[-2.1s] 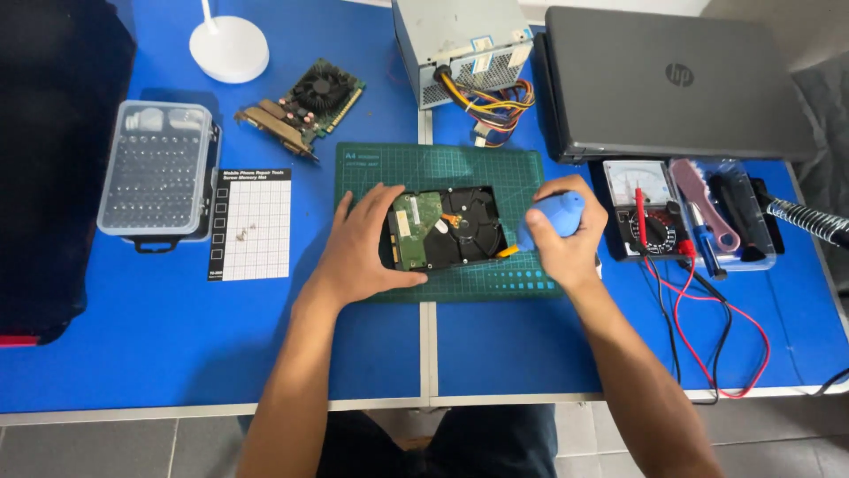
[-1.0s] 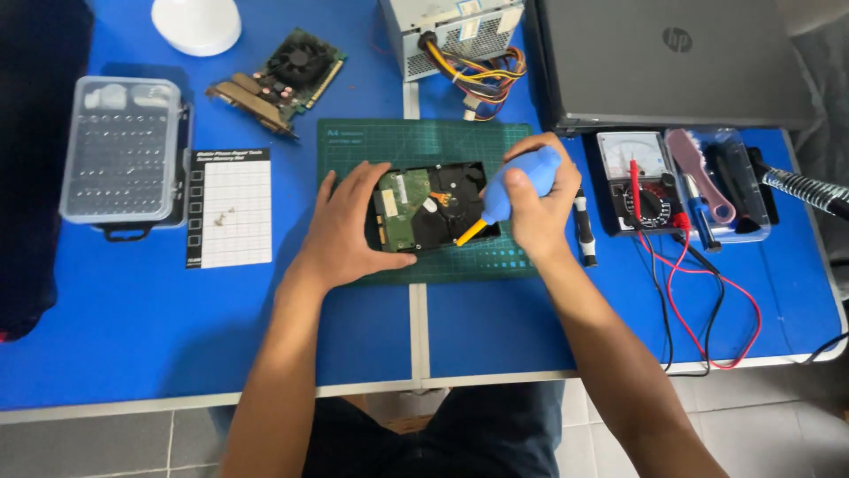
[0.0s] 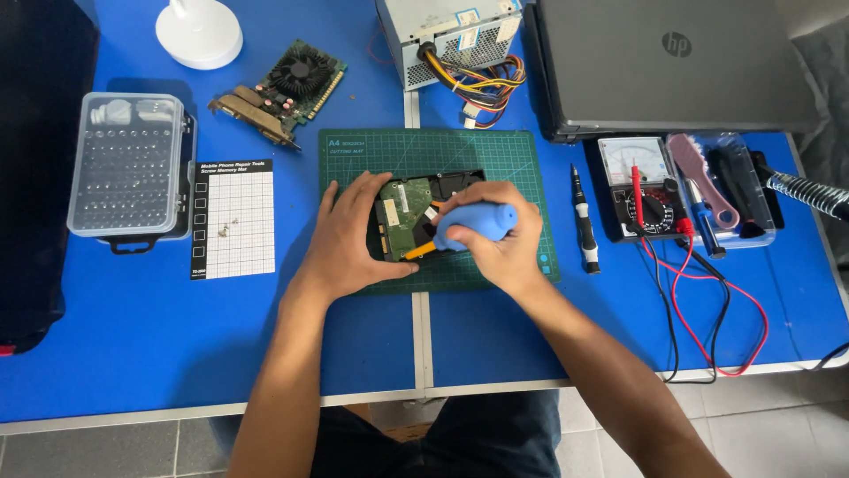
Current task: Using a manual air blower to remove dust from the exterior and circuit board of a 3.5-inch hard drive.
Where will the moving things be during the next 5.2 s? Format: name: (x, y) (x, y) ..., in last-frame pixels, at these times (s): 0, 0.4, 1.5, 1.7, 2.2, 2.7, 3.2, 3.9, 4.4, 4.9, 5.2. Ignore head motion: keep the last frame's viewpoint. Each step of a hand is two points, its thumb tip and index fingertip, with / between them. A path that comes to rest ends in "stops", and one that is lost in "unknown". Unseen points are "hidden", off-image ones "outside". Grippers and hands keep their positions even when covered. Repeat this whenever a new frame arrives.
3.5-inch hard drive: (431, 215) (432, 215) (434, 232) (434, 235) (416, 200) (425, 197) (424, 197) (421, 195) (421, 196) (448, 190) (448, 204)
blue air blower with yellow nozzle: (474, 224) (453, 239) (541, 134) (587, 133) (554, 116) (549, 96) (541, 98) (559, 101) (550, 109) (566, 102) (513, 108)
left hand: (416, 269)/(391, 174) (418, 272)/(393, 175) (474, 277)/(406, 165) (476, 275)/(422, 183) (458, 245)/(379, 133) (455, 247)/(385, 135) (455, 247)/(384, 134) (452, 246)/(379, 133) (454, 246)/(380, 134) (456, 251)/(411, 145) (450, 256)/(418, 156)
right hand: (440, 231)/(458, 202) (416, 250)/(436, 218) (487, 164)/(511, 97) (546, 162)/(560, 92) (492, 160)/(519, 86) (496, 115)/(527, 58) (491, 104)/(522, 64) (515, 99)/(526, 83) (505, 120)/(518, 89) (523, 122)/(539, 71) (455, 126)/(484, 90)

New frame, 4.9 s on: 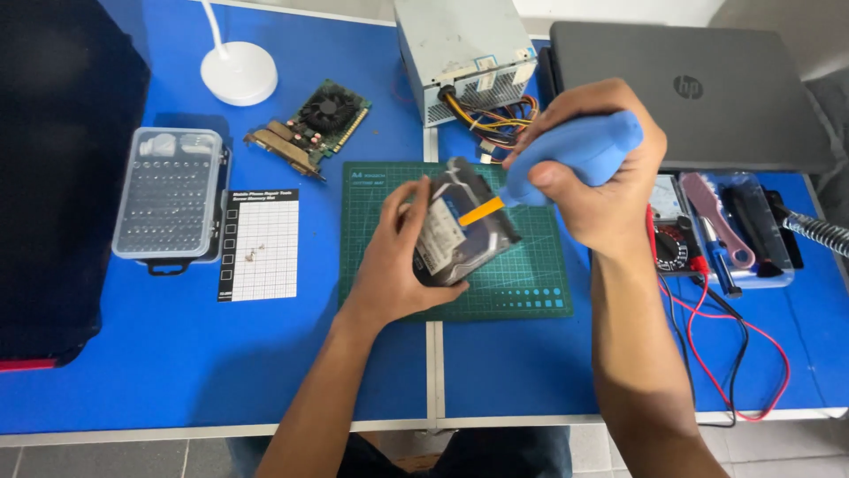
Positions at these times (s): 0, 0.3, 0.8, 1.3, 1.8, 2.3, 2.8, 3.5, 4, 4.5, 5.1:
3.5-inch hard drive: (462, 223) (463, 235) (462, 234) (456, 233) (446, 240) (440, 212) (432, 216) (443, 226) (455, 242) stops
blue air blower with yellow nozzle: (572, 155) (524, 153) (521, 155) (506, 160) (433, 213) (569, 137) (509, 168) (523, 220) (554, 214) (555, 214) (526, 233)
left hand: (468, 281)/(427, 181) (462, 285)/(433, 190) (459, 282)/(434, 193) (450, 284)/(432, 191) (452, 285)/(432, 207) (446, 260)/(421, 184) (433, 280)/(418, 243) (429, 232)/(426, 190) (444, 238)/(447, 204) (424, 247)/(427, 220) (423, 235)/(429, 221)
right hand: (532, 173)/(547, 125) (469, 169)/(497, 137) (462, 174)/(489, 147) (464, 181)/(470, 157) (399, 243)/(393, 214) (523, 142)/(537, 106) (459, 192)/(471, 162) (486, 213)/(499, 201) (520, 202)/(531, 198) (517, 205)/(532, 201) (483, 236)/(502, 214)

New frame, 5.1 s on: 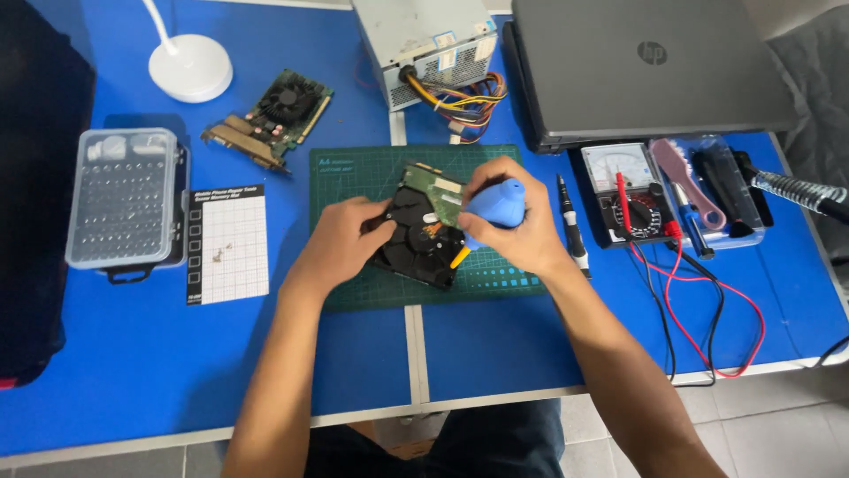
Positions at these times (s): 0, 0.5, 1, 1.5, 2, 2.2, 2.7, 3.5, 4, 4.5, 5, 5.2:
3.5-inch hard drive: (424, 226) (428, 240) (424, 241) (430, 235) (437, 242) (435, 244) (441, 220) stops
blue air blower with yellow nozzle: (494, 210) (468, 222) (451, 234) (443, 249) (420, 230) (413, 206) (385, 189) (359, 176) (345, 170) (355, 172) (392, 185) (394, 185)
left hand: (394, 221)/(400, 207) (409, 216)/(416, 206) (411, 215)/(416, 189) (383, 177)/(398, 189) (433, 246)/(432, 206) (437, 231)/(425, 179) (406, 207)/(390, 161) (366, 184)/(349, 159) (353, 171)/(335, 150) (366, 175)/(344, 152) (409, 190)/(380, 173) (415, 189)/(382, 162)
right hand: (451, 217)/(468, 192) (433, 232)/(455, 201) (414, 266)/(454, 200) (410, 285)/(418, 225) (430, 307)/(420, 172) (440, 311)/(417, 200) (444, 277)/(439, 170) (445, 277)/(439, 173) (465, 270)/(466, 169) stops

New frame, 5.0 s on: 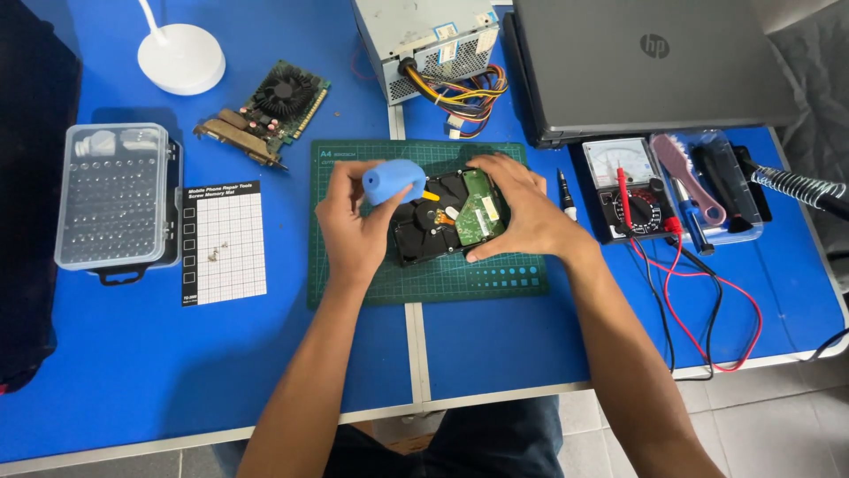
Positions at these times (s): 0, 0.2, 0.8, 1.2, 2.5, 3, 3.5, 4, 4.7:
blue air blower with yellow nozzle: (393, 182) (395, 181) (383, 179) (382, 186) (401, 195) stops
left hand: (410, 186)/(381, 169) (417, 186)/(383, 159) (395, 184)/(369, 164) (395, 183)/(370, 176) (413, 189)/(396, 173) (409, 190)/(402, 178) (409, 191)/(410, 168) stops

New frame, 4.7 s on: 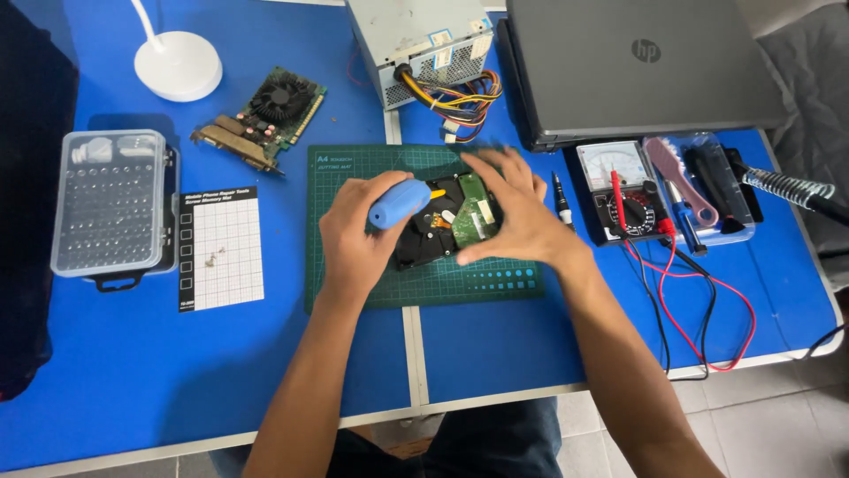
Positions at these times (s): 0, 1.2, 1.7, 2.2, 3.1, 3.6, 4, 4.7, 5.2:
3.5-inch hard drive: (442, 219) (437, 214) (440, 214) (438, 214) (468, 211) (473, 208) (452, 216) (441, 219) (441, 217)
blue air blower with yellow nozzle: (399, 203) (470, 218) (455, 239) (467, 229) (561, 107) (595, 119) (505, 125) (479, 151) (520, 143)
left hand: (415, 202)/(404, 175) (435, 259)/(425, 164) (438, 266)/(422, 167) (438, 260)/(423, 163) (500, 261)/(473, 145) (480, 262)/(447, 146) (441, 270)/(439, 164) (450, 265)/(432, 178) (448, 265)/(433, 177)
right hand: (450, 272)/(461, 159) (442, 229)/(459, 196) (413, 272)/(439, 215) (433, 234)/(452, 206) (510, 106)/(531, 84) (537, 129)/(565, 127) (446, 152)/(460, 121) (444, 131)/(456, 145) (510, 100)/(509, 123)

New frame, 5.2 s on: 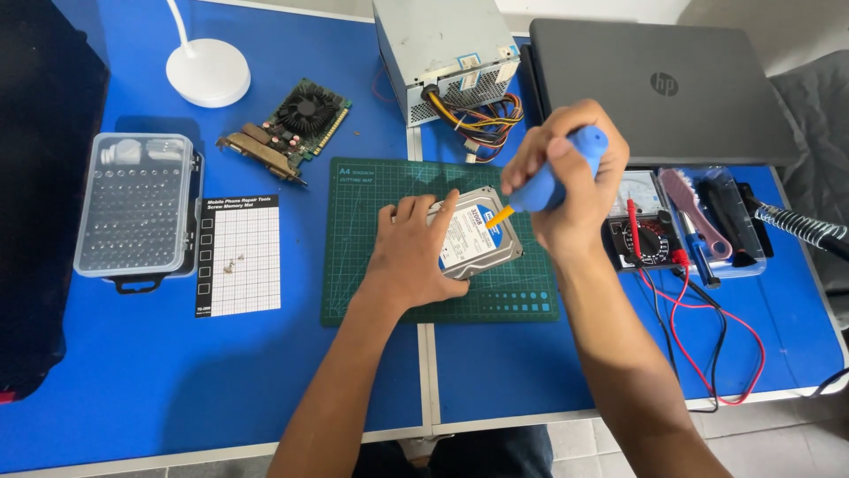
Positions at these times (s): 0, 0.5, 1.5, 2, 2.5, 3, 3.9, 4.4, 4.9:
3.5-inch hard drive: (460, 235) (460, 235) (453, 237) (455, 239) (452, 242) (456, 240) (448, 249) (462, 240) (454, 257)
blue air blower with yellow nozzle: (557, 173) (556, 172) (572, 149) (547, 160) (498, 184) (508, 184) (541, 196) (542, 203) (532, 203)
left hand: (465, 282)/(455, 194) (464, 284)/(454, 194) (546, 306)/(519, 248) (517, 277)/(501, 238) (443, 308)/(434, 194) (472, 295)/(465, 211) (453, 237)/(443, 217) (437, 256)/(419, 174) (423, 213)/(429, 212)
right hand: (552, 131)/(546, 152) (554, 126)/(546, 153) (619, 94)/(587, 108) (572, 103)/(555, 127) (473, 153)/(480, 170) (503, 150)/(486, 162) (596, 180)/(546, 168) (493, 219)/(550, 179) (494, 204)/(539, 177)

